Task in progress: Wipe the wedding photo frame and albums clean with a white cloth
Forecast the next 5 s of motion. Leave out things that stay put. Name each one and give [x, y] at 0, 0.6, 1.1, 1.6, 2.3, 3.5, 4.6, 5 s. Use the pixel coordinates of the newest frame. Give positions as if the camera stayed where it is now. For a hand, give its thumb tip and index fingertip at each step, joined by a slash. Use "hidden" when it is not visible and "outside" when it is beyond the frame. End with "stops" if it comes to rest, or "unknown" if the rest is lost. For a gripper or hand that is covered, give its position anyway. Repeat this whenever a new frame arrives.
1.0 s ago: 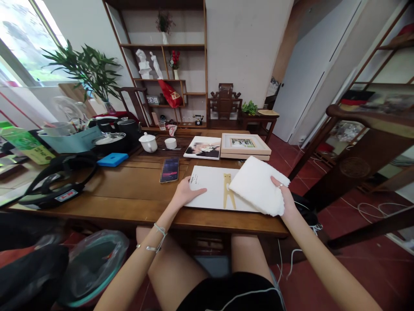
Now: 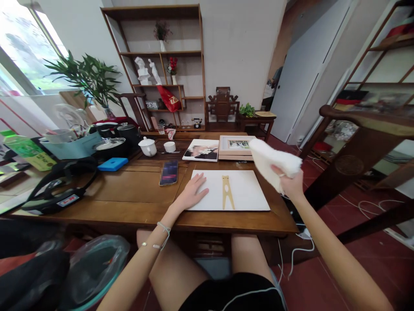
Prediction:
folded white cloth: [274, 165] [257, 201] [246, 178] [242, 177] [232, 183] [212, 208] [233, 171] [244, 189]
left hand: [207, 190]/[206, 179] [207, 190]/[207, 180] [203, 187]/[205, 179] stops
right hand: [268, 171]/[268, 160] [253, 216]/[236, 197] [237, 190]/[230, 174] [236, 188]/[228, 174] [235, 196]/[220, 181] [192, 229]/[194, 206] [223, 176]/[224, 173] [233, 204]/[227, 192]

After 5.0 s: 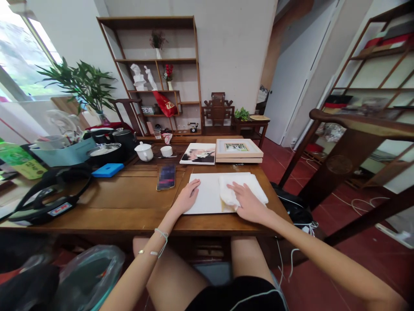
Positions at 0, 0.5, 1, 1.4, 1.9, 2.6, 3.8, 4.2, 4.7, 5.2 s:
folded white cloth: [242, 191] [248, 176] [257, 199] [247, 180] [251, 191] [252, 192] [247, 176] [252, 191] [246, 185] [247, 176]
right hand: [232, 206]/[226, 194] [239, 188]/[234, 174] [249, 208]/[236, 194] [240, 193]/[230, 176] [245, 204]/[233, 184] [248, 208]/[235, 187] [237, 188]/[233, 173] [248, 208]/[237, 187] [239, 202]/[230, 183] [235, 186]/[233, 172]

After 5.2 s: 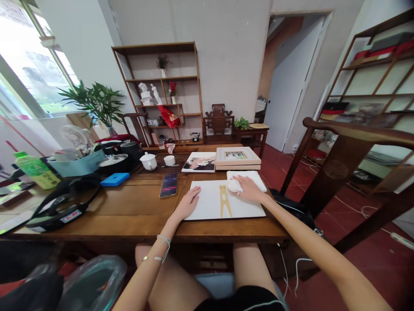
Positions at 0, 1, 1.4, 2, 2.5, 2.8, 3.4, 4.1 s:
folded white cloth: [245, 182] [244, 187] [246, 189] [245, 199] [237, 185] [233, 208] [220, 202] [212, 212]
right hand: [234, 192]/[231, 178] [233, 202]/[229, 188] [233, 197]/[231, 184] [232, 208]/[229, 194] [221, 195]/[222, 185] [221, 227]/[214, 207] [209, 229]/[202, 207] [191, 236]/[193, 210]

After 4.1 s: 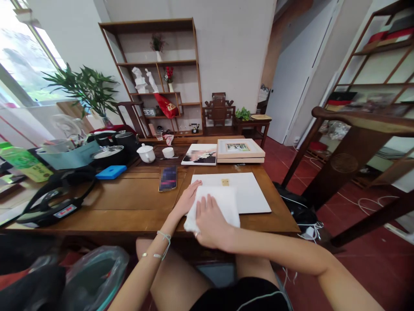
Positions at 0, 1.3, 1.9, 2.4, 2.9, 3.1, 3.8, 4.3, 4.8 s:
folded white cloth: [214, 207] [241, 175] [250, 188] [251, 187] [256, 177] [253, 181] [244, 176] [247, 188] [248, 196]
right hand: [193, 232]/[194, 205] [230, 178]/[231, 172] [239, 202]/[235, 184] [245, 205]/[231, 187] [247, 185]/[239, 171] [242, 196]/[234, 179] [234, 185]/[227, 175] [243, 200]/[231, 182] [238, 217]/[228, 194]

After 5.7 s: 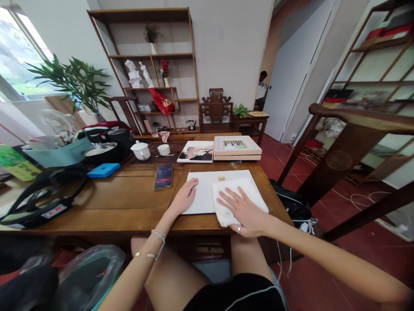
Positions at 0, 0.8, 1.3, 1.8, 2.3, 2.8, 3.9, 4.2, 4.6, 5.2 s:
folded white cloth: [237, 200] [229, 200] [225, 174] [219, 193] [212, 194] [214, 177] [249, 176] [250, 192] [240, 173] [249, 190]
right hand: [231, 221]/[218, 199] [227, 223]/[211, 204] [213, 178]/[213, 172] [208, 213]/[204, 197] [193, 219]/[194, 195] [199, 182]/[201, 178] [238, 183]/[234, 176] [243, 204]/[234, 193] [231, 181]/[228, 167] [233, 204]/[230, 183]

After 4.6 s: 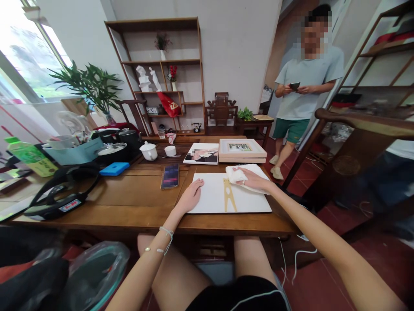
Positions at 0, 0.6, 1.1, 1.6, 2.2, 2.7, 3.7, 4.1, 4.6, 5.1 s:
folded white cloth: [246, 175] [254, 192] [249, 182] [249, 178] [261, 205] [250, 178] [247, 179] [257, 203] [230, 176] [249, 180]
right hand: [237, 183]/[233, 169] [239, 205]/[236, 185] [237, 192]/[235, 179] [235, 181]/[235, 173] [247, 221]/[241, 199] [234, 185]/[235, 173] [234, 188]/[233, 177] [241, 214]/[237, 194] [214, 177]/[216, 175] [239, 173]/[238, 172]

